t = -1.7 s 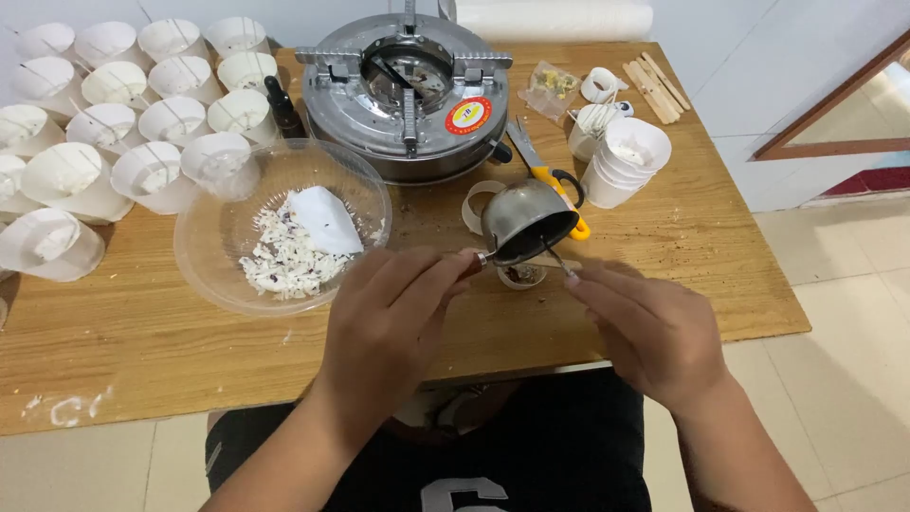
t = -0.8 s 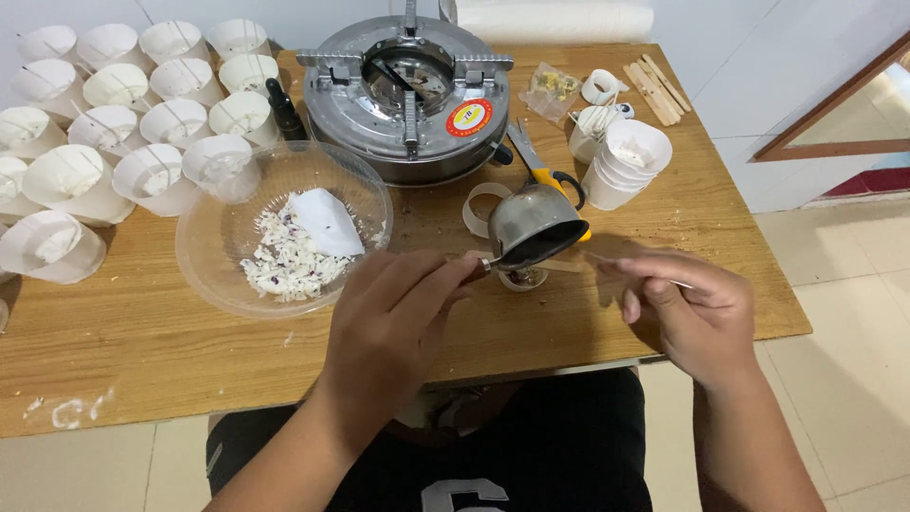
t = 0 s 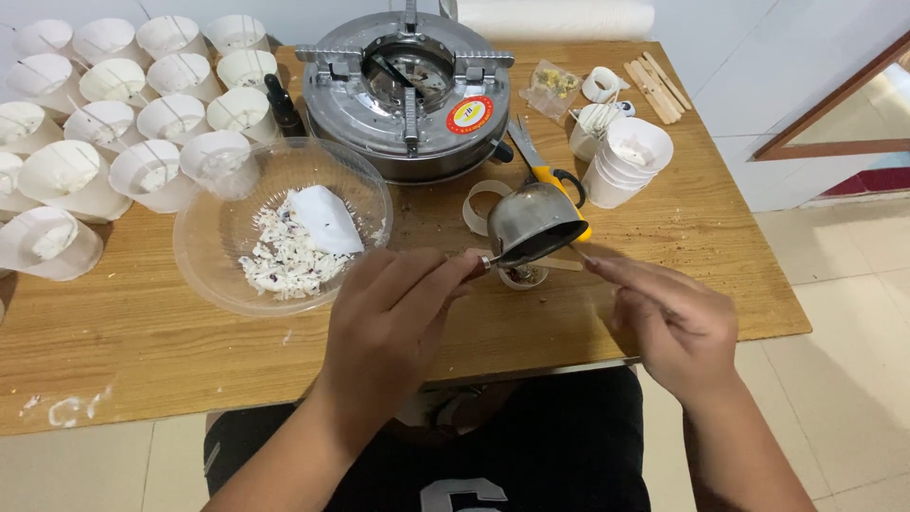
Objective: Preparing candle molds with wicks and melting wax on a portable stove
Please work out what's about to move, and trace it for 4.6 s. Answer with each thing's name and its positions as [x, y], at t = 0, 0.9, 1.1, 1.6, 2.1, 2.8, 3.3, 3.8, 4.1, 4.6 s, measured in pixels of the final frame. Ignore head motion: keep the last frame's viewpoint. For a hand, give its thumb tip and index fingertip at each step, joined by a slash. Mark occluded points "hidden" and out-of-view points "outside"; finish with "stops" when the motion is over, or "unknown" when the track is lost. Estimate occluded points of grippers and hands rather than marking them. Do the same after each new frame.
small steel pot with wooden handle: [536, 225] [538, 224] [536, 223] [530, 222] [530, 221] [537, 214] [520, 206] [496, 214] [494, 222] [497, 233]
metal spoon: [583, 256] [600, 263] [595, 273] [576, 299] [581, 294] [605, 272] [628, 257] [652, 246] [649, 244] [670, 235]
left hand: [462, 274]/[472, 257] [462, 273]/[472, 256] [460, 273]/[473, 256] [454, 270]/[467, 255] [460, 273]/[469, 256] [460, 275]/[465, 254] [458, 271]/[451, 247] [417, 270]/[415, 243] [411, 276]/[418, 246] [414, 284]/[419, 259]
right hand: [631, 283]/[602, 271] [642, 289]/[620, 265] [643, 294]/[620, 281] [621, 339]/[596, 334] [652, 316]/[609, 327] [639, 271]/[618, 274] [677, 256]/[658, 258] [753, 208]/[707, 233] [739, 198]/[693, 231] [769, 206]/[721, 225]

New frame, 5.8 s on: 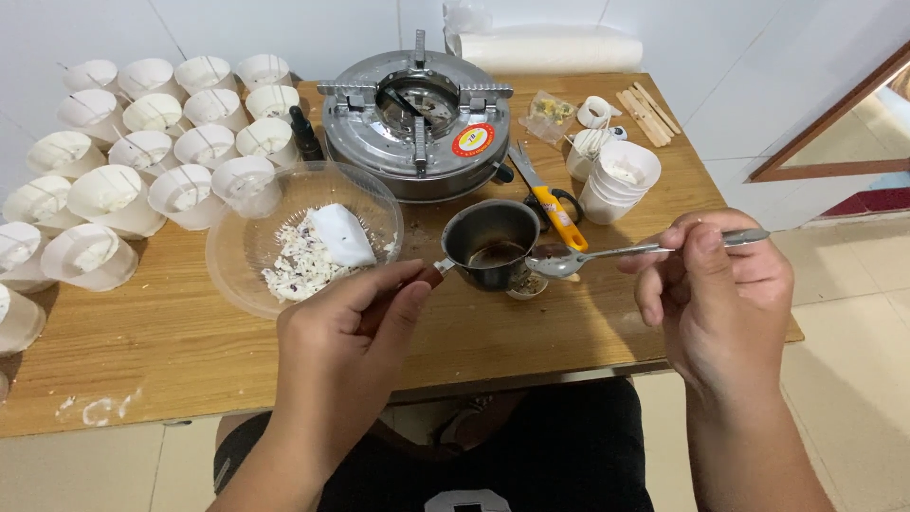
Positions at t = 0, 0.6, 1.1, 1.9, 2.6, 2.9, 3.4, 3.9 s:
small steel pot with wooden handle: [491, 243] [502, 237] [444, 156] [418, 86] stops
metal spoon: [640, 250] [579, 215] [497, 115] [452, 59] stops
wooden wick-holder stick: [566, 277] [566, 277] [566, 277] [566, 277] [566, 277] [566, 277] [566, 277] [542, 247]
left hand: [421, 287]/[425, 269] [433, 290]/[431, 263] [354, 186]/[381, 174] [358, 105]/[360, 103] [362, 111]/[333, 92] [486, 271]/[474, 216] [522, 313]/[502, 239] [532, 308]/[506, 219]
right hand: [708, 228]/[681, 246] [625, 169]/[604, 207] [573, 52]/[518, 56] [538, 126]/[528, 136] [514, 159]/[524, 179] [519, 216]/[516, 205] [511, 244]/[508, 242] [531, 244]/[526, 245]

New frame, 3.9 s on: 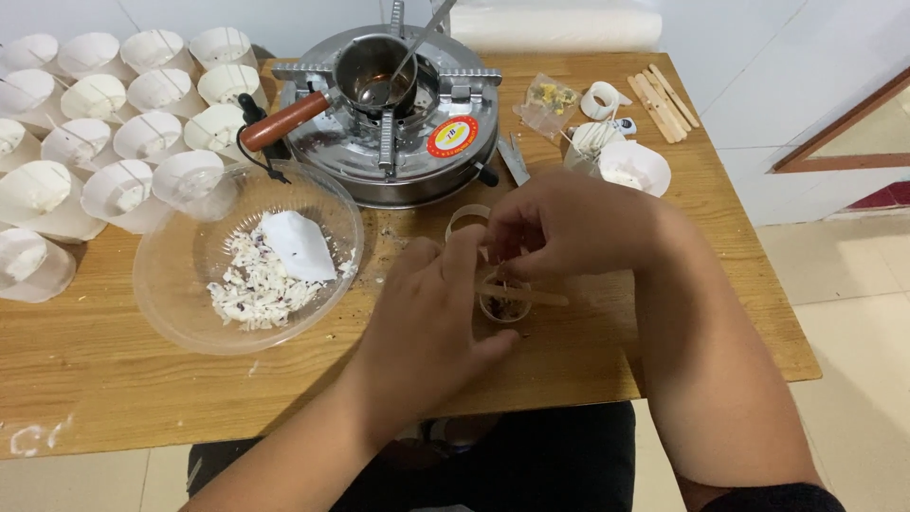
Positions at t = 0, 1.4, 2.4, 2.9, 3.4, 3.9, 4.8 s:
small candle cup with wick and dried flowers: [503, 299] [505, 297] [505, 297] [504, 297] [504, 297] [505, 299] [126, 384]
wooden wick-holder stick: [515, 293] [511, 291] [514, 295] [515, 296] [516, 296] [522, 300] [132, 384]
left hand: [512, 339]/[484, 239] [520, 338]/[491, 255] [519, 325]/[497, 254] [520, 323]/[496, 256] [518, 328]/[497, 249] [520, 334]/[498, 248] [154, 446]/[71, 292]
right hand: [514, 266]/[508, 266] [548, 296]/[560, 286] [547, 293]/[560, 308] [545, 295]/[556, 303] [534, 269]/[561, 278] [522, 242]/[547, 260] [488, 256]/[511, 271]

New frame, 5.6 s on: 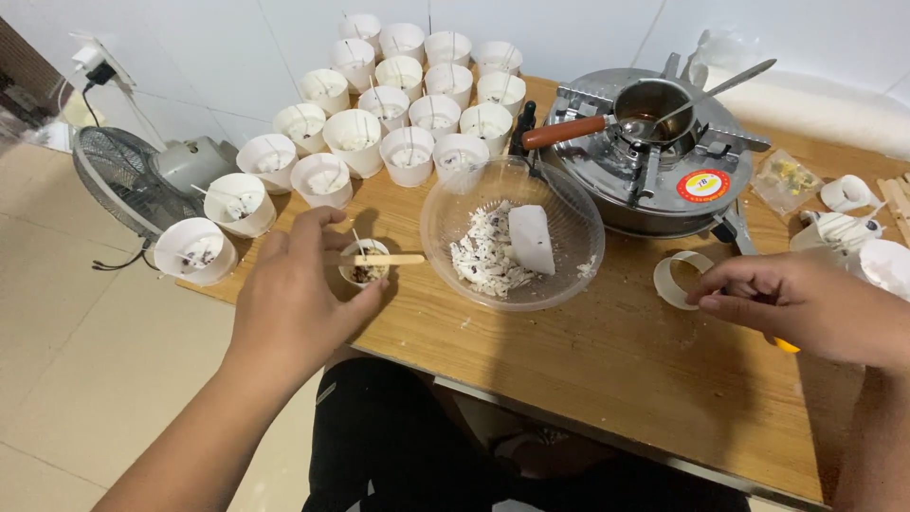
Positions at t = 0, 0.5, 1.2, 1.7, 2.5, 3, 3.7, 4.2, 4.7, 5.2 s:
small candle cup with wick and dried flowers: [365, 263] [362, 220] [386, 203] stops
wooden wick-holder stick: [380, 260] [376, 212] [398, 197] stops
clear plastic bowl of wax flakes: [512, 235] [512, 235] [512, 235] [512, 235] [517, 236] [534, 282] [575, 305] [606, 310] [626, 312] [626, 312]
left hand: [387, 287]/[342, 219] [388, 231]/[332, 181] [405, 218]/[357, 158] [447, 261]/[450, 211] [484, 322]/[489, 294] [506, 371]/[503, 356] [549, 378]/[553, 350] [567, 373]/[570, 340] [613, 231]/[616, 165] [581, 146]/[569, 109]
right hand: [707, 305]/[689, 313] [709, 305]/[691, 313] [708, 305]/[693, 316] [698, 305]/[686, 310] [719, 263]/[714, 276] [736, 237]/[730, 252] [732, 236]/[725, 247] [725, 237]/[720, 249] [721, 232]/[715, 242] [749, 210]/[746, 195]

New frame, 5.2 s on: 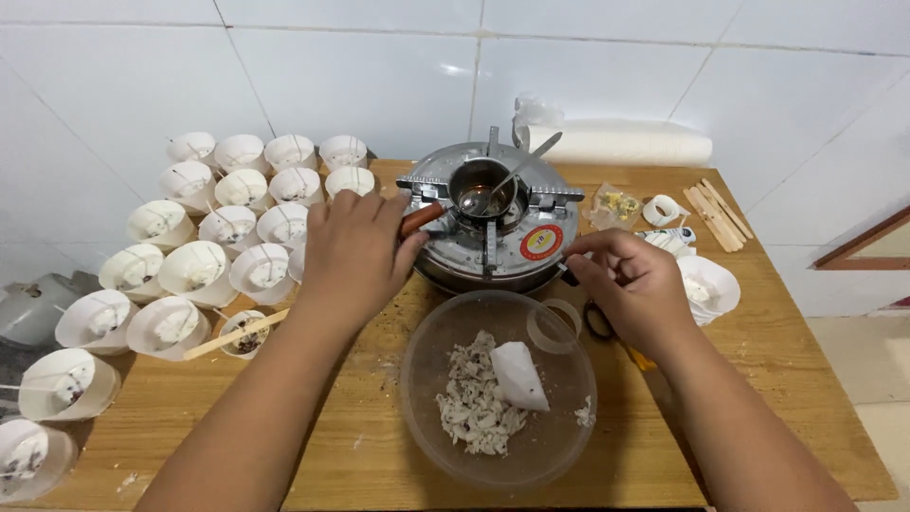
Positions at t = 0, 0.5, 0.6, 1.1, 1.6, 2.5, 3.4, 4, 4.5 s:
small steel pot with wooden handle: [482, 189] [478, 160] [483, 164] [538, 248] [509, 282] [450, 253] [461, 269] [459, 245] [490, 267]
metal spoon: [519, 168] [530, 149] [533, 163] [585, 252] [588, 261] [558, 312] [520, 343] [561, 308] [542, 264]
left hand: [423, 236]/[404, 201] [413, 218]/[400, 200] [413, 221]/[402, 201] [451, 285]/[444, 265] [421, 300]/[426, 268] [379, 249]/[362, 254] [384, 270]/[370, 264] [385, 257]/[375, 252] [409, 284]/[404, 265]
right hand: [577, 261]/[572, 248] [591, 258]/[597, 197] [591, 262]/[600, 196] [614, 250]/[609, 231] [644, 251]/[618, 269] [586, 277]/[568, 291] [525, 325]/[507, 322] [600, 269]/[589, 287] [591, 257]/[577, 265]

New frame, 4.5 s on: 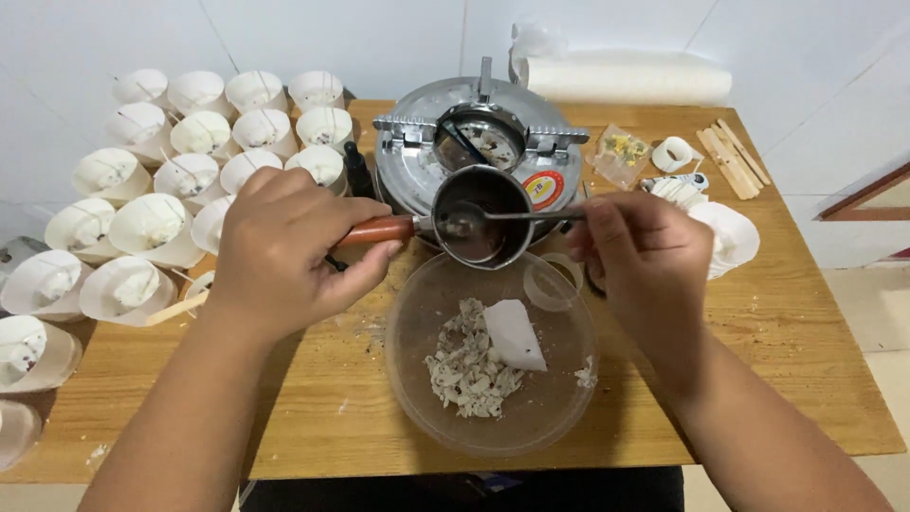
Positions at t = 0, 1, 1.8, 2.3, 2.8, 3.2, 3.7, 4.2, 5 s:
small steel pot with wooden handle: [482, 218] [480, 128] [477, 129] [466, 130] [468, 131] [463, 115] stops
metal spoon: [540, 216] [486, 89] stops
small clear bag of dried yellow flowers: [619, 155] [619, 155] [605, 162] [601, 165] [637, 113] [633, 114] [452, 174] [445, 186] [435, 187]
left hand: [390, 238]/[384, 217] [422, 164]/[405, 142] [412, 170]/[400, 149] [421, 177]/[409, 164] [420, 180]/[413, 166] [436, 208]/[440, 172] [423, 191]/[423, 184] [452, 213]/[448, 190] [440, 199]/[453, 200]
right hand: [598, 204]/[582, 214] [820, 130]/[767, 120] [605, 188]/[616, 164] [600, 187]/[597, 153] [676, 99]/[636, 116] [692, 165]/[687, 147] [558, 174]/[503, 187] [511, 182]/[472, 150] [475, 189]/[456, 164]

